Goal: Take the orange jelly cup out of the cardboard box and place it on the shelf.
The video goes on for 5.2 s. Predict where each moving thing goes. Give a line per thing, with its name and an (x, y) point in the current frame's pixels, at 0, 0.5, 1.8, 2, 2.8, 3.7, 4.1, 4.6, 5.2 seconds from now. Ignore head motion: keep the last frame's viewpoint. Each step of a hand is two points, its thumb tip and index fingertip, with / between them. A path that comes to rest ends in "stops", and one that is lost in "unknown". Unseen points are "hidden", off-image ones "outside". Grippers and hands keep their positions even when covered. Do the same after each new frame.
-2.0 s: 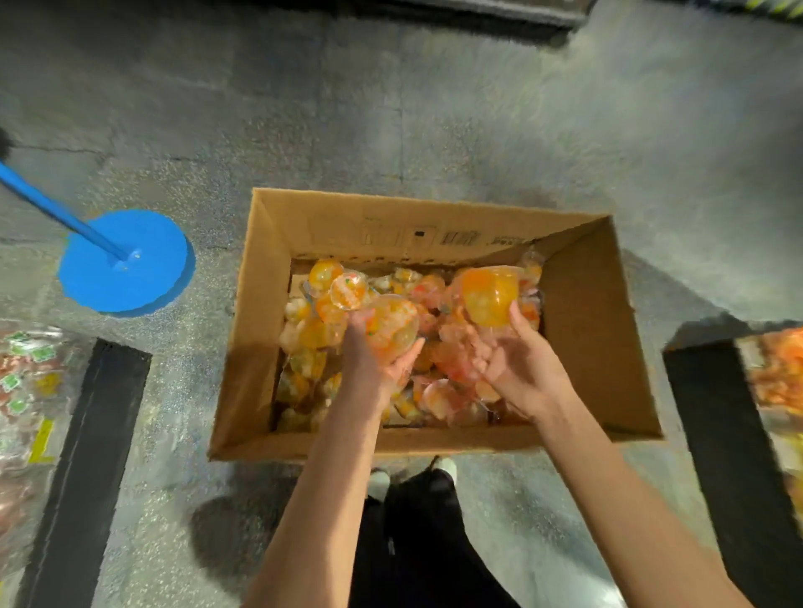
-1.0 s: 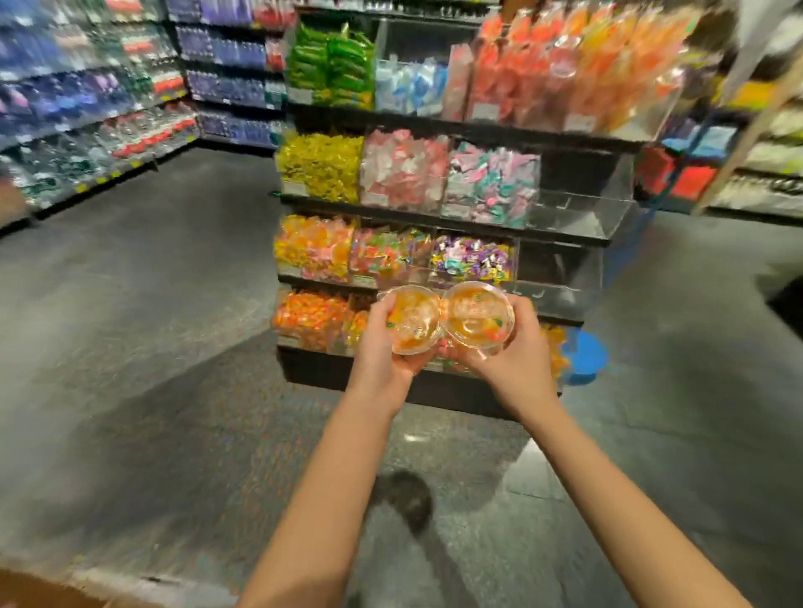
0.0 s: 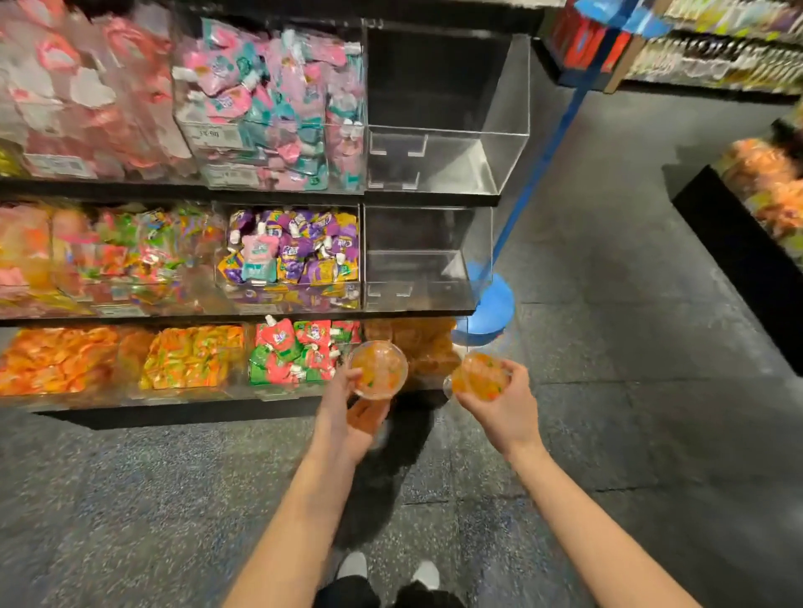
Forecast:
orange jelly cup: (378, 370) (400, 351) (393, 330) (404, 337) (435, 342) (430, 335) stops
orange jelly cup: (479, 377) (453, 343) (429, 338) (435, 341) (455, 348) (460, 342) (454, 349) (452, 348) (453, 333)
left hand: (366, 368)/(373, 371) (396, 353)/(401, 350) (392, 328)/(390, 328) (399, 337)/(398, 335) (426, 347)/(424, 346) (427, 341)/(437, 349) stops
right hand: (453, 388)/(491, 362) (440, 350)/(457, 338) (414, 349)/(440, 326) (415, 351)/(443, 332) (453, 356)/(458, 351) (465, 345)/(464, 341) (464, 349)/(459, 344) (448, 352)/(453, 360) (454, 345)/(453, 345)

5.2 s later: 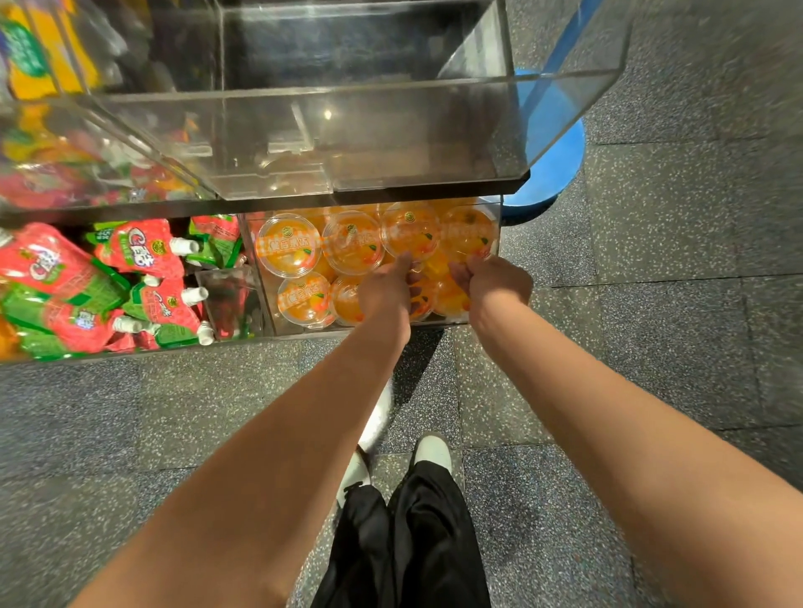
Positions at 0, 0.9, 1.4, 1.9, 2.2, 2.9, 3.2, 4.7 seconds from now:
left hand: (405, 252)/(419, 267) (344, 252)/(368, 274) (350, 253)/(369, 277) (349, 254)/(366, 276) (347, 247)/(373, 276) outside unknown
right hand: (467, 261)/(464, 260) (462, 257)/(462, 263) (464, 243)/(462, 257) (473, 235)/(466, 261) (460, 236)/(468, 263) outside unknown

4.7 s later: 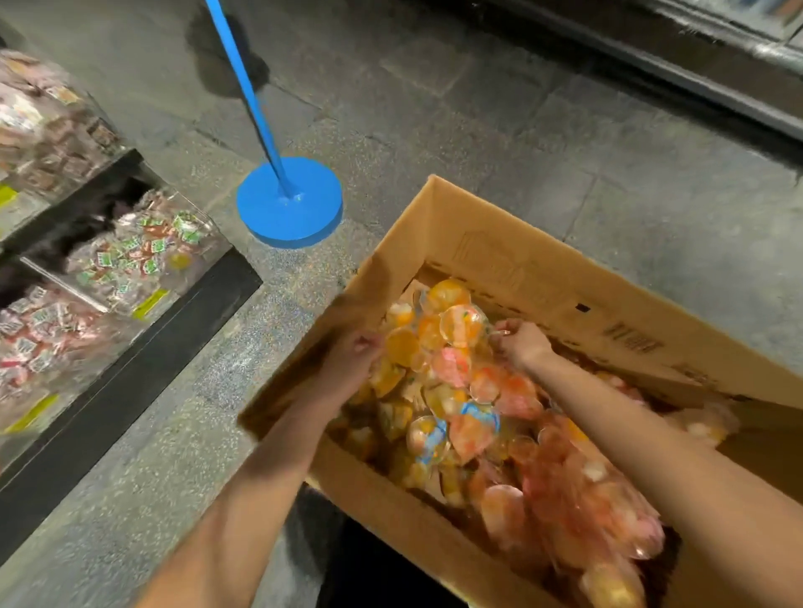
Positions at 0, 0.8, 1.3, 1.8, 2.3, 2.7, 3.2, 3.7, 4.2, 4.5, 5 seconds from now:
orange jelly cup: (401, 346) (387, 371) (362, 380) (391, 380) (799, 503) hidden hidden hidden hidden hidden outside
orange jelly cup: (462, 326) (462, 326) (429, 324) (466, 352) outside hidden hidden hidden hidden hidden hidden
left hand: (384, 348)/(388, 348) (406, 359)/(399, 352) (378, 362)/(364, 365) (394, 353)/(396, 355) outside unknown
right hand: (487, 338)/(489, 334) (446, 342)/(418, 372) (415, 356)/(417, 326) (467, 380)/(471, 382) outside unknown

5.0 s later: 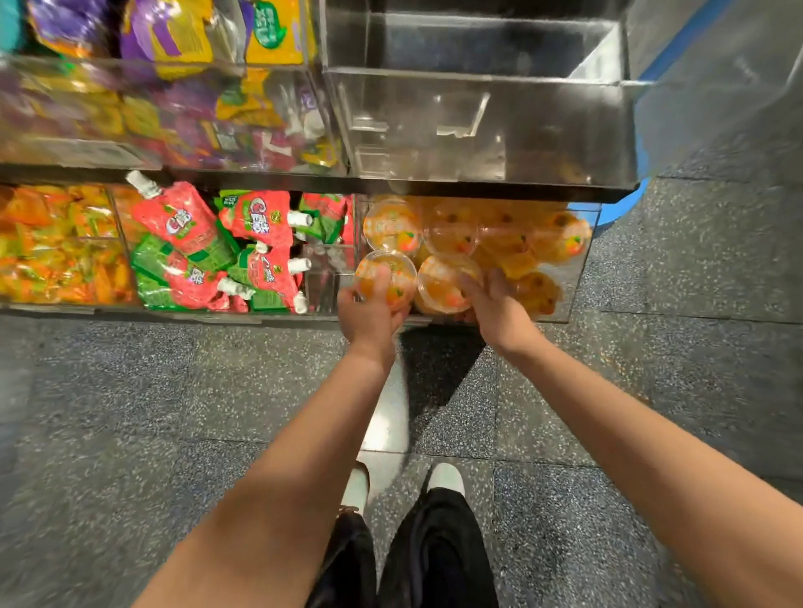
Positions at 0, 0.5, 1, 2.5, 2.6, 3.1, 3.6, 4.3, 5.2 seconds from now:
left hand: (388, 269)/(377, 283) (399, 276)/(377, 285) (402, 286)/(379, 286) unknown

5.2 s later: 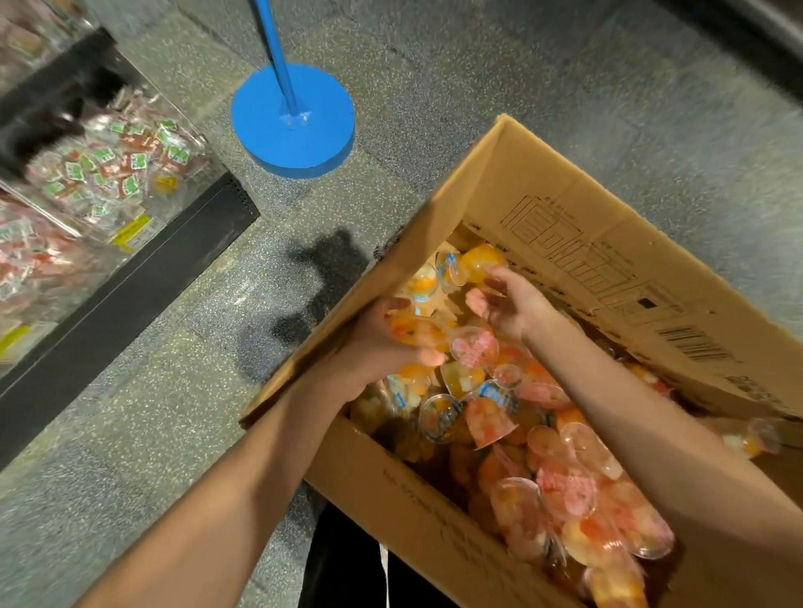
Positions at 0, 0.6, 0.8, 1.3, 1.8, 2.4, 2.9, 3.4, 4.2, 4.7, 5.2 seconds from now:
orange jelly cup: (415, 333) (428, 345) (487, 358) hidden hidden hidden outside outside outside outside outside
orange jelly cup: (481, 263) (505, 303) (584, 362) outside hidden hidden outside outside outside outside outside
left hand: (441, 355)/(417, 306) (451, 383)/(433, 319) (514, 390)/(483, 315) unknown
right hand: (477, 271)/(477, 283) (483, 344)/(492, 306) (556, 416)/(603, 349) unknown

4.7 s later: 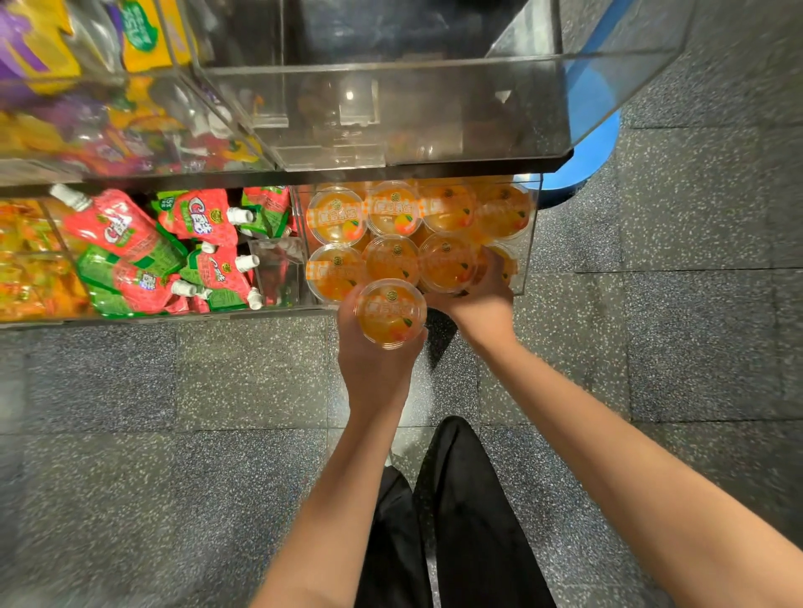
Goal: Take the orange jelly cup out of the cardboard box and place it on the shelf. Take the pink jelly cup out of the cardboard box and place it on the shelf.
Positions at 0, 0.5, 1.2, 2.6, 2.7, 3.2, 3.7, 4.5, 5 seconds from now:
orange jelly cup: (390, 313) (423, 303) (504, 288) (521, 258) hidden hidden hidden hidden hidden
left hand: (432, 321)/(364, 286) (452, 321)/(414, 280) (454, 324)/(472, 241) (390, 329)/(388, 295) (341, 352)/(321, 300) unknown
right hand: (414, 292)/(472, 246) (451, 291)/(437, 319) (508, 296)/(503, 286) (497, 285)/(489, 301) (463, 271)/(448, 293) unknown

